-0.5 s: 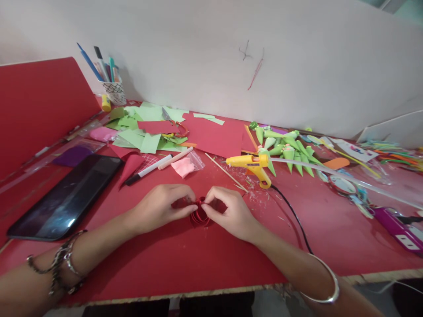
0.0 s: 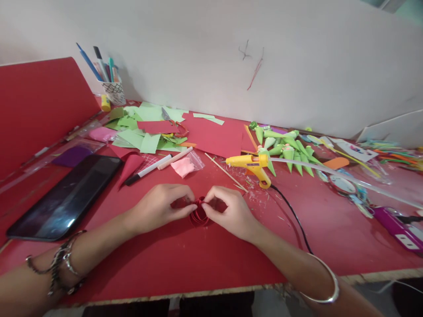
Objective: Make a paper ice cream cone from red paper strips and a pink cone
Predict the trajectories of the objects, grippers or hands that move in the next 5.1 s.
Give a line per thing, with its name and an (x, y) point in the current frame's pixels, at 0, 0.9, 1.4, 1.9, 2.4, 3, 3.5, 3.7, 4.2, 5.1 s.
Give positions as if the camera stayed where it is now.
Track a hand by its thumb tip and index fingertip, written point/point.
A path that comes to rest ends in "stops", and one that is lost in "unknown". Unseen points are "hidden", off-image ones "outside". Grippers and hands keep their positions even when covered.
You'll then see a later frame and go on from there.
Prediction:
left hand: (194, 207)/(191, 206) (195, 207)/(191, 207) (196, 210)/(190, 207) (195, 209)/(190, 208) (191, 202)/(190, 205) (188, 199)/(187, 205) (187, 196)/(186, 203) (185, 194)/(184, 200) (182, 190)/(180, 195) (188, 197)/(187, 202)

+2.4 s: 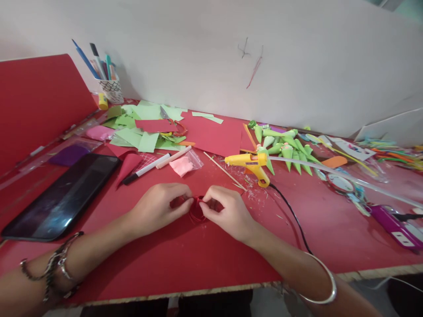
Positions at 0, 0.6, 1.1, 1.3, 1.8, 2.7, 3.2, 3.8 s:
curled red paper strip: (197, 209) (196, 209) (194, 208) (194, 207) (194, 204) (195, 206) (196, 200) (204, 192)
left hand: (190, 201)/(188, 204) (187, 198)/(186, 204) (185, 196)/(185, 202) (183, 193)/(183, 199) (180, 189)/(178, 195) (187, 196)/(185, 201) (181, 190)/(180, 196) (180, 190)/(180, 195)
right hand: (204, 204)/(207, 210) (204, 204)/(207, 211) (204, 205)/(208, 211) (204, 205)/(208, 210) (206, 206)/(210, 210) (202, 203)/(209, 207) (209, 196)/(215, 202) (224, 185)/(225, 185)

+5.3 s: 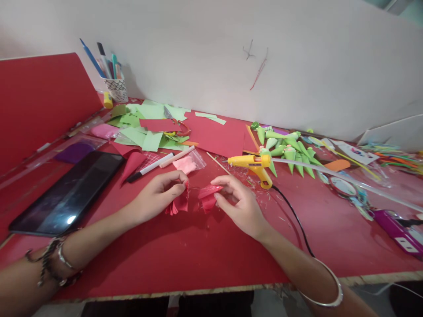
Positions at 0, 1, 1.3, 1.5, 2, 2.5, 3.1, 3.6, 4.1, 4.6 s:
curled red paper strip: (194, 198) (195, 200) (199, 204) (200, 207) (203, 206) stops
left hand: (186, 183)/(183, 192) (191, 188)/(188, 195) (197, 195)/(191, 203) (200, 200)/(195, 208) (200, 201)/(194, 208) (199, 201)/(192, 207) (198, 201)/(190, 207) (200, 203)/(192, 208) (200, 204)/(192, 209) (196, 205)/(189, 209)
right hand: (218, 196)/(213, 186) (217, 197)/(214, 183) (212, 199)/(210, 186) (202, 206)/(202, 198) (207, 202)/(204, 205) (210, 196)/(200, 204) (210, 197)/(205, 201) (204, 206)/(203, 204) (207, 201)/(201, 205) (204, 205)/(201, 203)

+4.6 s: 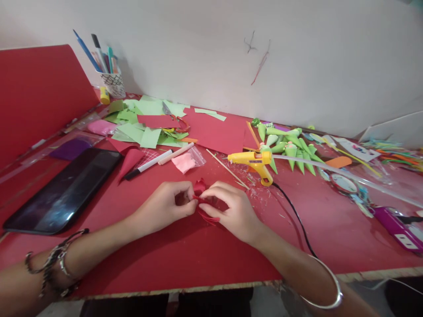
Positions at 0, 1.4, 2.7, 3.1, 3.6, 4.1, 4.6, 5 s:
right hand: (203, 202)/(200, 200) (208, 203)/(205, 204) (208, 205)/(200, 205) (207, 202)/(203, 204) (213, 201)/(204, 205) (209, 202)/(207, 208) (207, 203)/(203, 199) (209, 202)/(207, 208)

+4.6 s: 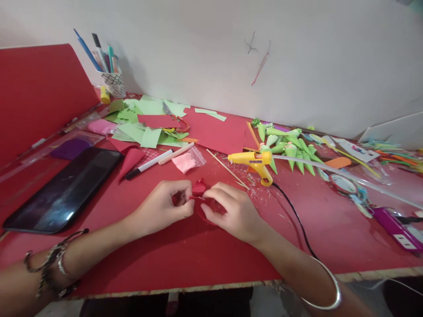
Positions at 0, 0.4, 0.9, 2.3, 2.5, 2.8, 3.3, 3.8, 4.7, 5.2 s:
left hand: (191, 202)/(183, 206) (198, 206)/(192, 213) (198, 208)/(196, 222) (192, 210)/(183, 221) (193, 212)/(182, 222) (193, 212)/(183, 222) (191, 211)/(183, 221) stops
right hand: (208, 203)/(204, 199) (209, 202)/(207, 208) (206, 204)/(209, 210) (206, 206)/(206, 205) (207, 205)/(206, 208) (209, 202)/(206, 208) (209, 205)/(207, 209) (207, 207)/(203, 206) (209, 208)/(203, 207) (212, 202)/(206, 204)

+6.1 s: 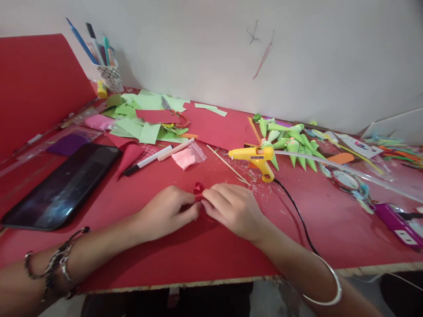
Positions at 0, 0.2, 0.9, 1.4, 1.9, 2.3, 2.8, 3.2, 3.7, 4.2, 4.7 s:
curled red paper strip: (199, 198) (199, 198) (201, 198) (202, 199) (202, 203) (202, 199) (203, 198) (202, 199) (190, 190) (184, 183) (179, 194)
left hand: (196, 206)/(189, 220) (195, 210)/(183, 222) (196, 213)/(181, 223) (194, 218)/(179, 222) (192, 211)/(177, 217) (194, 217)/(182, 225) (194, 216)/(182, 225) (195, 213)/(180, 222) (179, 184)/(166, 198) (176, 177)/(180, 189) (181, 187)/(182, 208)
right hand: (208, 198)/(206, 200) (208, 201)/(208, 203) (207, 204)/(211, 210) (213, 198)/(213, 207) (207, 203)/(202, 199) (207, 205)/(210, 213) (208, 205)/(212, 216) (207, 205)/(204, 206) (215, 191)/(201, 185) (203, 200)/(198, 181) (197, 201)/(195, 194)

